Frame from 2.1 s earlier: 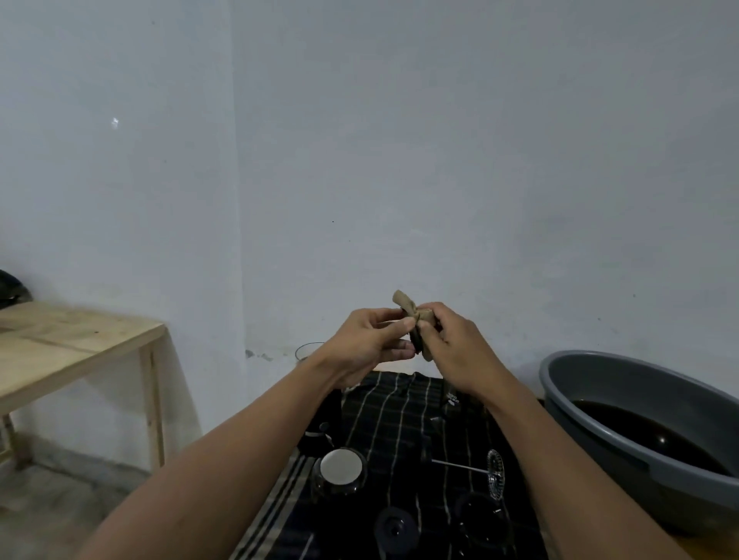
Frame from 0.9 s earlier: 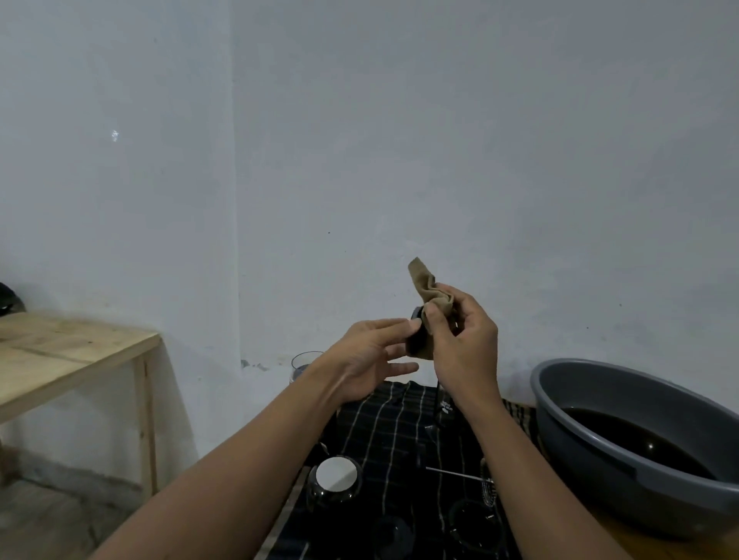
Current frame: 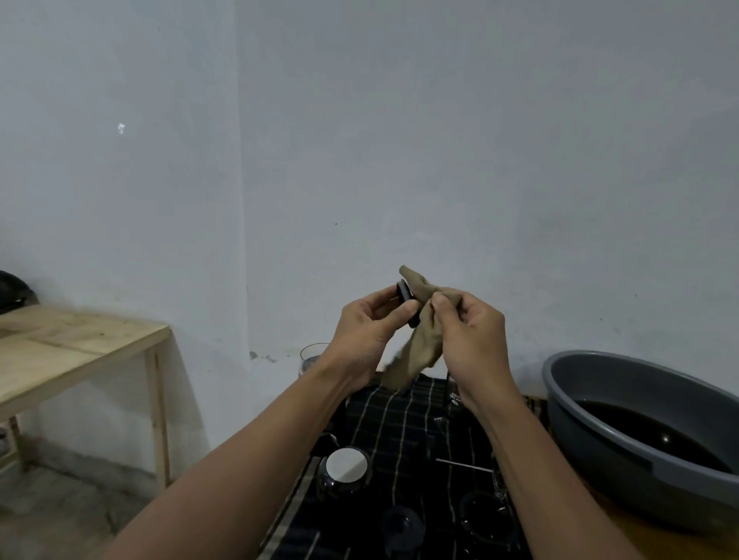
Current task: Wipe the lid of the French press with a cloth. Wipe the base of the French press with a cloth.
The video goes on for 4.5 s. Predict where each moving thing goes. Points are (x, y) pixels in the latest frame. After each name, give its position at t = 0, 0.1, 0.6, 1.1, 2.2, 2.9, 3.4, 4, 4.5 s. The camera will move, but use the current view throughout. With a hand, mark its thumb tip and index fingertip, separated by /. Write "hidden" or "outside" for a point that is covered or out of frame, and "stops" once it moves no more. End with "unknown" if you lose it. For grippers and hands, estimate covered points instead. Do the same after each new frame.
beige cloth: (420, 335) (428, 312) (424, 325) (413, 303) (426, 363) (395, 388) (366, 395) (424, 422) (388, 331)
round dark lid: (408, 304) (410, 306) (389, 294) (412, 321) (394, 315) (322, 347) (324, 357) (316, 359) (316, 359)
smoky transparent cup: (344, 475) (344, 475) (344, 475) (344, 475) (344, 475) (344, 475) (344, 475) (344, 480) (351, 359)
left hand: (415, 306)/(411, 292) (420, 311)/(417, 296) (396, 286)/(385, 275) (418, 335)/(417, 310) (408, 337)/(398, 297) (330, 363)/(330, 344) (327, 374)/(327, 350) (364, 481)/(348, 417) (334, 330)/(360, 341)
right hand: (439, 295)/(424, 301) (441, 279)/(425, 286) (442, 293)/(429, 293) (417, 296)/(409, 283) (430, 307)/(417, 312) (358, 352)/(334, 340) (353, 364)/(335, 342) (397, 380)/(395, 349) (382, 336)/(399, 325)

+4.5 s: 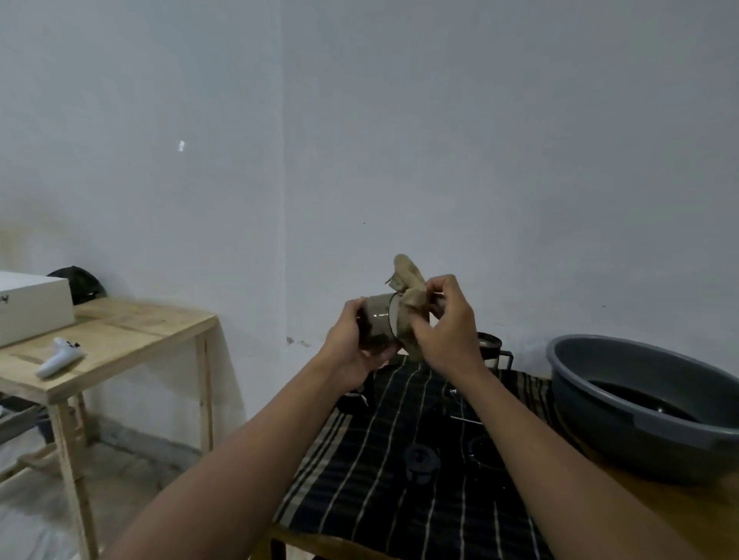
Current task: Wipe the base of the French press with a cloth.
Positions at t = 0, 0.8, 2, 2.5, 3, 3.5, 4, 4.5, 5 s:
beige cloth: (410, 298) hidden (427, 355) (413, 279) (444, 280) (452, 288) (465, 302) (452, 304) (465, 372)
smoky transparent cup: (381, 321) (394, 299) (413, 295) (406, 306) (425, 307) (435, 310) (444, 310) (429, 308) (434, 308)
left hand: (367, 301)/(387, 311) (391, 283)/(397, 297) (422, 276)/(415, 278) (411, 270)/(414, 278) (422, 262)/(428, 290) (449, 277)/(432, 301) (449, 281)/(438, 307) (453, 291)/(450, 297) (450, 301)/(417, 275)
right hand: (405, 302)/(418, 293) (397, 313)/(379, 310) (433, 309)/(412, 302) (419, 297)/(420, 266) (455, 275)/(452, 257) (467, 271)/(433, 272) (480, 272)/(439, 278) (466, 266)/(421, 275) (450, 304)/(422, 318)

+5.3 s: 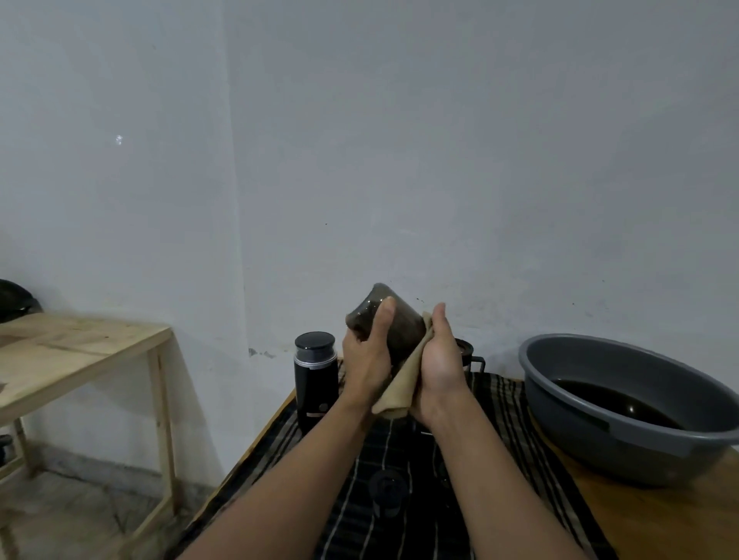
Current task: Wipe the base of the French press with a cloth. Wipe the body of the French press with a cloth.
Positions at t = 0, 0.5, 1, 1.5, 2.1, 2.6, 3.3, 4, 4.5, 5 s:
beige cloth: (405, 379) (435, 372) (433, 346) (425, 331) (390, 401) (380, 395) (360, 413) (518, 448) (485, 427) (495, 504)
smoky transparent cup: (387, 321) (383, 319) (411, 350) (363, 315) (360, 331) (329, 389) (323, 437) (332, 438) stops
black ring-shaped housing: (446, 481) (446, 481) (446, 481) (446, 481) (446, 481) (446, 481) hidden hidden (471, 436) (491, 434)
left hand: (392, 300)/(388, 312) (417, 312)/(384, 305) (447, 372)/(414, 341) (361, 280)/(378, 313) (371, 316)/(369, 326) (342, 414)/(316, 383) (352, 467)/(319, 413) (494, 526)/(439, 467) (477, 469)/(469, 420) (486, 435)/(491, 396)
right hand: (437, 306)/(381, 317) (487, 321)/(438, 343) (415, 295)/(396, 327) (447, 310)/(420, 322) (392, 301)/(363, 323) (369, 327)/(362, 363) (358, 357)/(361, 386) (504, 393)/(526, 434) (473, 432)/(469, 458) (489, 470)/(466, 437)

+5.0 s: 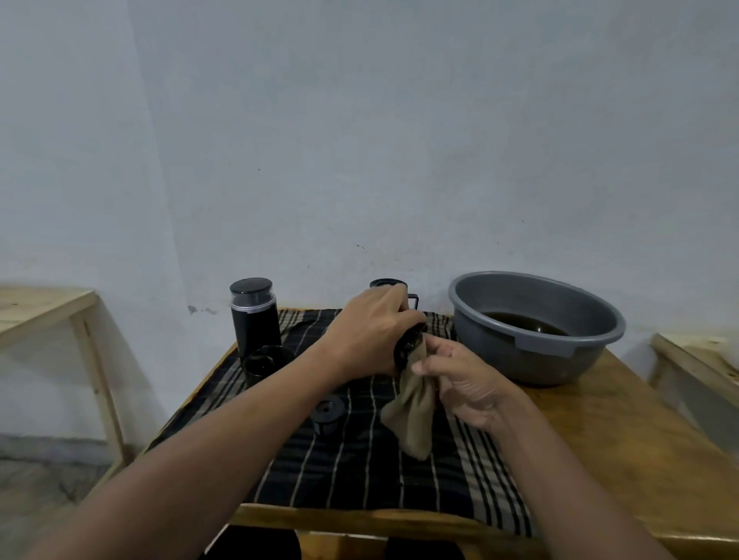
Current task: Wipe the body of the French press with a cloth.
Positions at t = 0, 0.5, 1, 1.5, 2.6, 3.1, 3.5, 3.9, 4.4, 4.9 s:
beige cloth: (413, 404) (428, 379) (426, 359) (432, 349) (441, 360) (443, 279) (420, 355) (454, 358) (424, 366) (427, 368)
black ring-shaped housing: (408, 345) (399, 316) (405, 301) (407, 302) (404, 320) (410, 316) (409, 315) (423, 346) (406, 318) (412, 314)
left hand: (410, 353)/(415, 319) (421, 348)/(407, 293) (424, 309)/(417, 291) (419, 322)/(415, 288) (426, 354)/(417, 290) (423, 315)/(425, 318) (416, 315)/(416, 310) (426, 370)/(436, 313) (419, 323)/(406, 295) (424, 324)/(417, 288)
right hand: (408, 377)/(391, 354) (422, 319)/(405, 323) (444, 250)/(401, 278) (451, 246)/(392, 282) (425, 264)/(397, 311) (428, 255)/(424, 295) (434, 273)/(416, 301) (445, 283)/(430, 310) (430, 270)/(395, 294) (435, 276)/(394, 301)

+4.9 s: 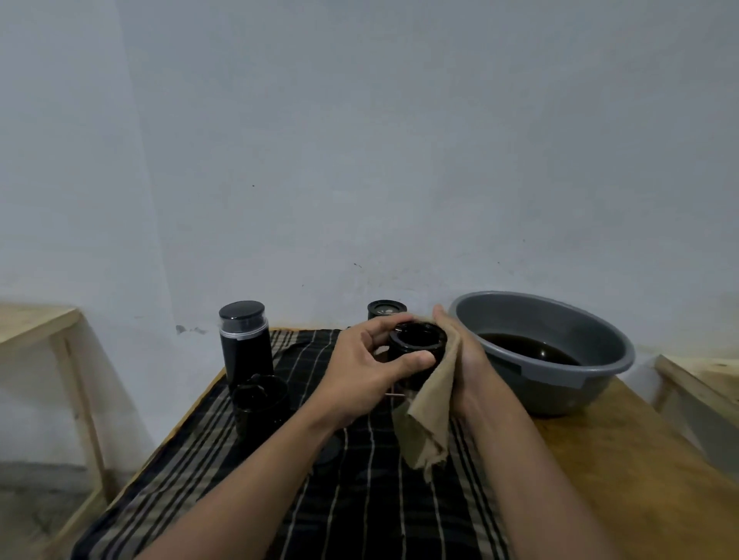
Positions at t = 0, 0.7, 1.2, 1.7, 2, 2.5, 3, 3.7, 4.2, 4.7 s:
beige cloth: (430, 404) (434, 390) (396, 396) (392, 392) (393, 405) (413, 415) (413, 418) (396, 448) (433, 438) (416, 429)
black ring-shaped housing: (416, 351) (407, 350) (379, 338) (358, 336) (351, 327) (327, 399) (329, 402) (319, 412) stops
small dark grey round insert: (329, 453) (329, 453) (329, 453) (329, 453) (329, 453) (329, 453) (329, 453) (343, 431) (402, 378) (391, 377)
left hand: (427, 359)/(419, 319) (419, 349)/(417, 324) (395, 314)/(389, 322) (337, 304)/(381, 340) (339, 293)/(351, 317) (335, 413)/(321, 372) (351, 420)/(325, 386) (363, 448)/(346, 407) (423, 389)/(431, 372) (411, 391)/(416, 374)
right hand: (438, 304)/(394, 330) (452, 294)/(421, 319) (421, 295)/(405, 335) (388, 322)/(379, 322) (382, 324)/(367, 345) (424, 335)/(401, 359) (424, 338)/(400, 366) (376, 379)/(371, 396) (428, 369)/(416, 372) (410, 341)/(402, 362)

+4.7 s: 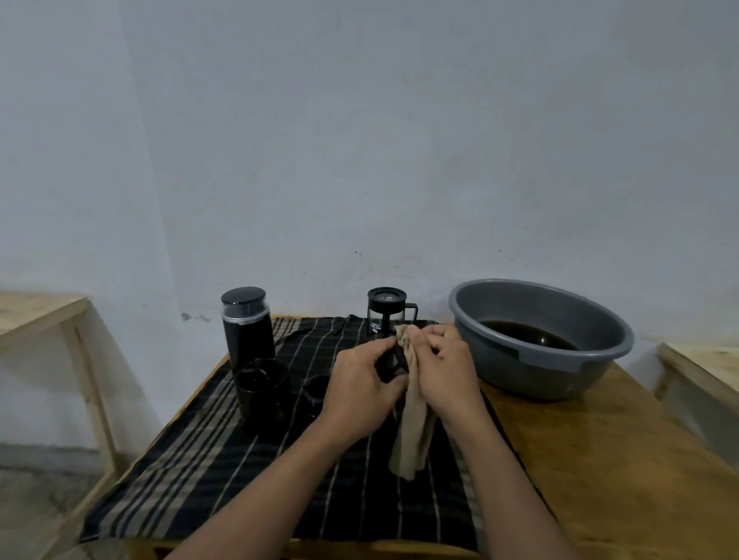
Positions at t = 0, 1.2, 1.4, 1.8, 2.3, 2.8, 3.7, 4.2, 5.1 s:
beige cloth: (413, 410) (411, 405) (412, 378) (419, 420) (413, 389) (414, 376) (403, 403) (363, 379) (391, 396)
small dark grey round insert: (390, 360) (398, 367) (400, 355) hidden hidden hidden hidden (351, 331) (314, 345)
left hand: (409, 373)/(414, 357) (405, 331)/(417, 351) (405, 318)/(401, 384) (417, 338)/(408, 367) (410, 325)/(410, 370) (408, 309)/(388, 365) (404, 322)/(387, 346) (341, 296)/(365, 348) (334, 353)/(299, 351)
right hand: (408, 325)/(401, 346) (428, 319)/(415, 341) (426, 319)/(414, 329) (427, 320)/(414, 343) (428, 312)/(429, 316) (421, 310)/(410, 328) (438, 301)/(392, 345) (388, 305)/(380, 333) (388, 300)/(363, 335)

